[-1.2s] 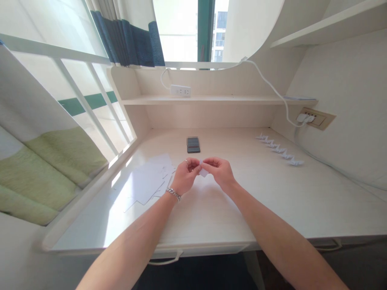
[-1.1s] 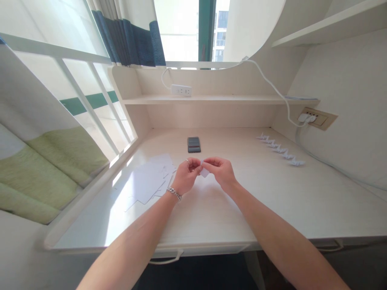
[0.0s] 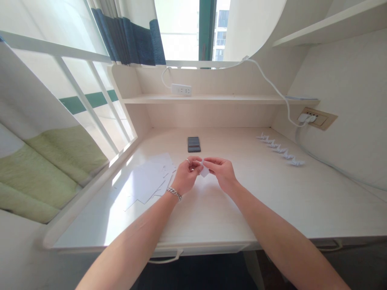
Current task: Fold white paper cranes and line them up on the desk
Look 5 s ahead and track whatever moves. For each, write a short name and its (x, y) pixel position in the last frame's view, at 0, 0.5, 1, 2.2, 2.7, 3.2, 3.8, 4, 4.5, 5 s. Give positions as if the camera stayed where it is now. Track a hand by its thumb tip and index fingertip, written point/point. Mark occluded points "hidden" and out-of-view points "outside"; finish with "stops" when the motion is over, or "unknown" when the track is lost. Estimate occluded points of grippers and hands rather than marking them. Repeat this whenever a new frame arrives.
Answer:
folded white paper: (204, 170) (205, 170) (205, 171) (205, 172) (201, 174) (200, 171) (199, 165) (198, 165) (197, 172) (197, 174)
left hand: (204, 167)/(202, 161) (204, 169)/(203, 160) (203, 169)/(204, 161) (205, 169)/(204, 172) (203, 164)/(200, 166) (200, 164)/(199, 167) (202, 164)/(200, 167) (202, 165)/(199, 170) stops
right hand: (203, 162)/(204, 161) (204, 162)/(204, 157) (204, 163)/(206, 158) (205, 162)/(205, 157) (201, 168)/(201, 171) (198, 169)/(201, 174) (197, 172)/(200, 177) (198, 173)/(200, 177) (199, 170)/(203, 178) (196, 173)/(200, 180)

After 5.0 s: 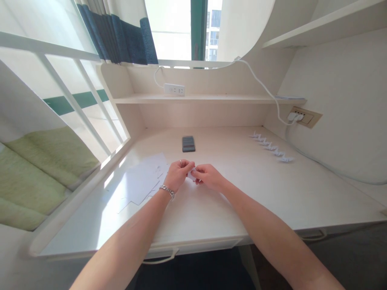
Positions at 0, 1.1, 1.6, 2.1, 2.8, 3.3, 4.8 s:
folded white paper: (192, 174) (194, 171) (198, 168) (200, 170) (196, 162) (195, 161) (197, 165)
left hand: (195, 163)/(192, 169) (195, 162)/(194, 166) (199, 169)/(196, 169) (202, 171)/(198, 173) (198, 164)/(193, 158) (198, 164)/(194, 157) (194, 167)/(196, 164)
right hand: (190, 172)/(194, 180) (193, 168)/(195, 176) (198, 164)/(197, 166) (200, 161)/(200, 165) (198, 163)/(196, 156) (198, 163)/(196, 155) (198, 167)/(197, 165)

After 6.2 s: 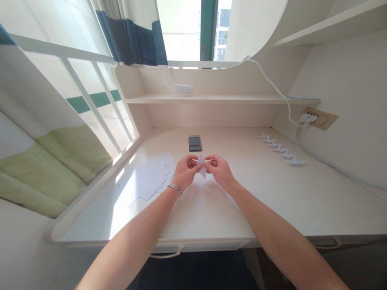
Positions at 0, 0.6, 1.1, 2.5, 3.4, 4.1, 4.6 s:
right hand: (203, 163)/(206, 160) (200, 170)/(202, 163) (198, 169)/(202, 173) (204, 163)/(205, 169) (204, 161)/(205, 169) (206, 161)/(205, 168) (206, 160)/(205, 157)

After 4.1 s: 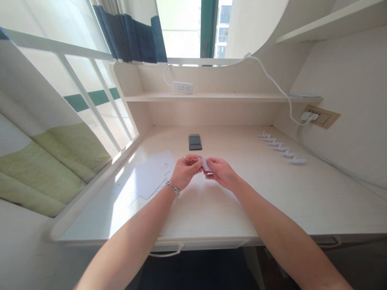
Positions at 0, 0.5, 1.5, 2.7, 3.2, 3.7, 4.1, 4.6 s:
folded white paper: (205, 165) (203, 165) (206, 163) (201, 163) (203, 165) (198, 163) stops
left hand: (203, 163)/(201, 159) (205, 164)/(200, 161) (203, 162)/(199, 163) (203, 163)/(200, 168) (204, 163)/(199, 168) (201, 160)/(197, 167) (199, 157)/(196, 163) (202, 160)/(199, 166)
right hand: (206, 160)/(205, 166) (206, 159)/(206, 156) (204, 161)/(205, 165) (202, 161)/(203, 168) (203, 161)/(205, 166) (198, 165)/(202, 172) stops

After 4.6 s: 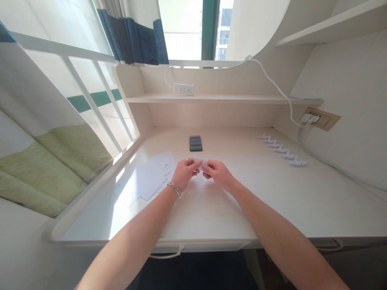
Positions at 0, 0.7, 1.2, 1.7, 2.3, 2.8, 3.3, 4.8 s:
left hand: (203, 161)/(199, 168) (199, 157)/(197, 163) (204, 163)/(200, 161) (203, 165)/(201, 160) (204, 166)/(201, 161) (203, 167)/(201, 164) (206, 162)/(204, 161) (203, 168)/(203, 167)
right hand: (200, 166)/(205, 172) (203, 163)/(204, 167) (205, 164)/(203, 163) (205, 164)/(203, 160) (205, 165)/(203, 162) (205, 166)/(204, 164) (203, 163)/(205, 161) (205, 165)/(205, 165)

